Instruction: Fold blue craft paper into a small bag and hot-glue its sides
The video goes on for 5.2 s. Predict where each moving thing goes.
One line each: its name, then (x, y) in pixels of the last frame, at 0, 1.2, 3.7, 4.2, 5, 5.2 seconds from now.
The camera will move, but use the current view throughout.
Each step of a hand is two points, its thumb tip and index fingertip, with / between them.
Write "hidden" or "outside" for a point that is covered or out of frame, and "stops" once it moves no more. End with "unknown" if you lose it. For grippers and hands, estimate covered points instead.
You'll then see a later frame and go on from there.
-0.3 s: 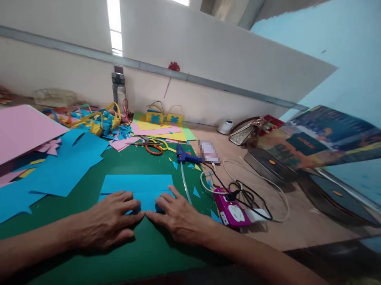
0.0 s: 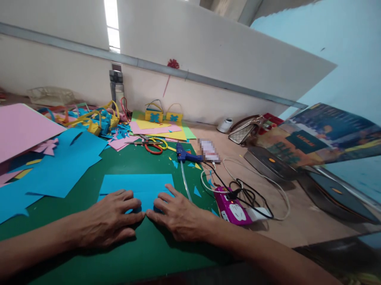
folded blue craft paper sheet: (137, 192) (138, 194) (137, 193) (136, 192) (144, 196) (145, 198)
left hand: (136, 233)/(145, 219) (84, 230)/(99, 222) (156, 209)/(163, 211) (152, 218)/(155, 216) (139, 224)/(148, 198) (137, 227)/(149, 198)
right hand: (163, 222)/(147, 214) (183, 222)/(176, 214) (211, 141)/(211, 136) (193, 157)/(189, 151) (143, 185)/(132, 179) (135, 183)/(128, 174)

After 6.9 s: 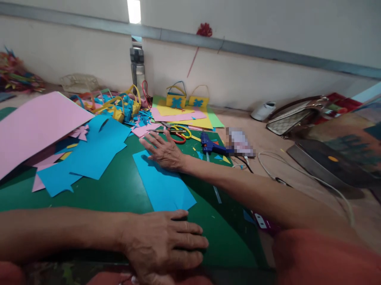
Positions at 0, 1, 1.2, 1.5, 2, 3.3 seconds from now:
folded blue craft paper sheet: (163, 182) (162, 186) (165, 184) (168, 182) (169, 185) (165, 197)
left hand: outside/(198, 257) (161, 203)/(167, 192) (164, 201)/(169, 192) (162, 215)/(171, 194) (156, 213)/(167, 202) (133, 206)/(136, 211)
right hand: (147, 155)/(141, 139) (186, 193)/(174, 179) (191, 180)/(184, 161) (192, 177)/(189, 156) (192, 181)/(189, 159) (206, 206)/(190, 202)

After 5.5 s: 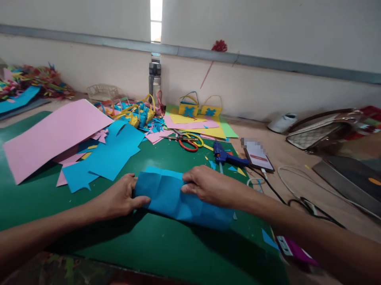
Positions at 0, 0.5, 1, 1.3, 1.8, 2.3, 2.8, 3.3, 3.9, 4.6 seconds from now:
right hand: (184, 189)/(194, 195) (187, 188)/(194, 187) (190, 179)/(192, 187) (198, 187)/(193, 192) (194, 182)/(196, 190) (194, 183)/(193, 186) (196, 184)/(192, 186) (185, 182)/(192, 187) (182, 178)/(188, 184) (184, 177)/(187, 183)

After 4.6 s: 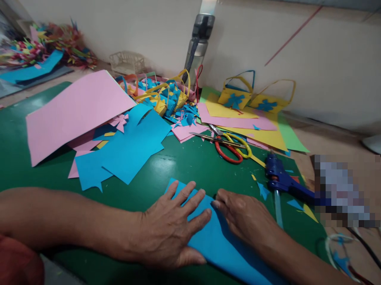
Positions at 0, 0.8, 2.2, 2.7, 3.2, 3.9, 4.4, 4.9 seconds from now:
left hand: (207, 264)/(211, 212) (206, 263)/(211, 212) (196, 254)/(210, 219) (197, 255)/(210, 219) outside/(220, 234) outside/(220, 235) outside/(225, 243) outside/(229, 254)
right hand: (216, 199)/(220, 209) (215, 198)/(220, 210) (251, 224)/(253, 233) (251, 223)/(254, 233) (257, 224)/(236, 212) outside/(217, 226) outside/(225, 231) outside/(240, 247)

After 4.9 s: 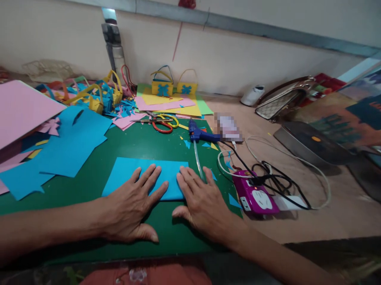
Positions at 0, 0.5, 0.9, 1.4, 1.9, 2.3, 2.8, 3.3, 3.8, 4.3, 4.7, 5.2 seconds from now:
folded blue craft paper sheet: (149, 179) (148, 180) (148, 180) (150, 181) (148, 180) (147, 182) (147, 171) stops
left hand: (158, 244)/(169, 184) (157, 251)/(177, 198) (161, 253)/(180, 200) (127, 253)/(153, 201) (92, 243)/(117, 198) (85, 216)/(102, 193) (139, 224)/(152, 192) (139, 225)/(152, 193) (138, 221)/(152, 194) (145, 223)/(156, 192) (157, 217)/(166, 192) (134, 210)/(142, 193)
right hand: (168, 212)/(175, 177) (176, 232)/(182, 194) (177, 230)/(176, 199) (179, 226)/(177, 199) (181, 220)/(177, 197) (182, 217)/(176, 196) (168, 200)/(162, 189) (171, 199)/(164, 190) (194, 202)/(186, 191) (191, 197)/(185, 188) (173, 184)/(177, 190) (173, 183)/(177, 190)

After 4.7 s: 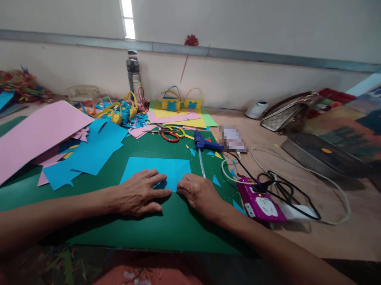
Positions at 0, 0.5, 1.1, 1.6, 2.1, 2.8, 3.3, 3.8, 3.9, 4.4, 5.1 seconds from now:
left hand: (164, 214)/(172, 194) (143, 207)/(151, 194) (110, 198)/(122, 190) (136, 207)/(149, 189) (145, 216)/(159, 195) (126, 202)/(138, 194) (110, 198)/(123, 191) (111, 171)/(93, 184) (127, 176)/(116, 188) (168, 197)/(165, 191) (159, 187)/(158, 192)
right hand: (178, 188)/(182, 193) (179, 186)/(182, 193) (179, 187)/(181, 192) (177, 190)/(168, 187) (177, 194)/(161, 190) (200, 200)/(183, 193) (212, 201)/(195, 195) (210, 192)/(214, 208) (206, 187)/(204, 199) (190, 195)/(187, 196) (185, 189)/(179, 187)

